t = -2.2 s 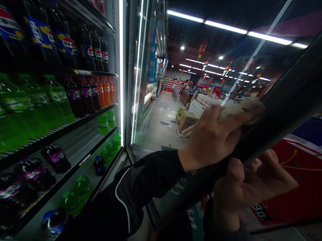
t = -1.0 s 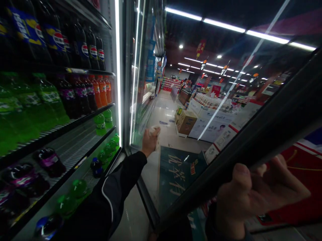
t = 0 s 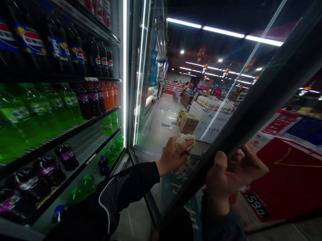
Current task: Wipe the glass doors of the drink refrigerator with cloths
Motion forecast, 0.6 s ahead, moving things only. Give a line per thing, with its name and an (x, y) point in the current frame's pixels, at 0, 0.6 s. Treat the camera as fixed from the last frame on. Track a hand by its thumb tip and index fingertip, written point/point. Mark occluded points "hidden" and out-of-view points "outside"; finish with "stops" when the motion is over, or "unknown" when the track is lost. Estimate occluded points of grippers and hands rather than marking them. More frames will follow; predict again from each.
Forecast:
left hand: (185, 151)/(191, 140) (179, 134)/(179, 123)

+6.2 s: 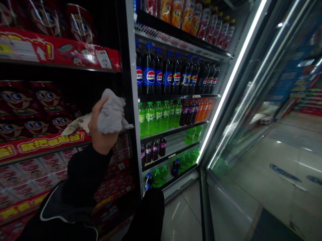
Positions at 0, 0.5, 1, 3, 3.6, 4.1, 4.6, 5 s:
gray fluffy cloth: (112, 112) (155, 137) (208, 168) hidden (307, 116) hidden outside (291, 116)

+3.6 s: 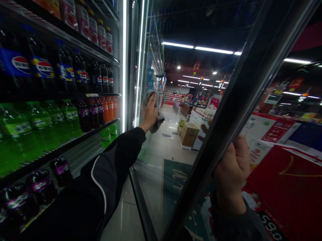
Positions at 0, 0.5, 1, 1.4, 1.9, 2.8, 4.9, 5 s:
gray fluffy cloth: (153, 109) (191, 101) (175, 104) (150, 110) (200, 101) (151, 104) (200, 120) (197, 117)
black-framed glass refrigerator door: (176, 105) (171, 103) (180, 108) (182, 109) (177, 106) hidden (180, 111) (181, 111)
left hand: (156, 107)/(159, 93) (208, 124)/(223, 93) (183, 107)/(185, 89) (153, 102)/(152, 97) (207, 118)/(222, 94) (152, 101)/(153, 93) (213, 140)/(224, 121) (212, 139)/(220, 122)

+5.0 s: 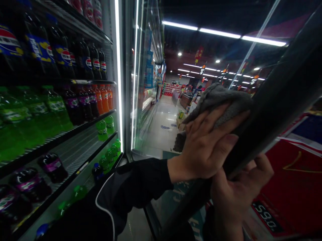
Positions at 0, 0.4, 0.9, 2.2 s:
gray fluffy cloth: (214, 108) (177, 105) (155, 115) (155, 112)
left hand: (237, 139)/(246, 115) (186, 108)/(184, 91) (157, 104)/(154, 98) (161, 109)/(160, 99)

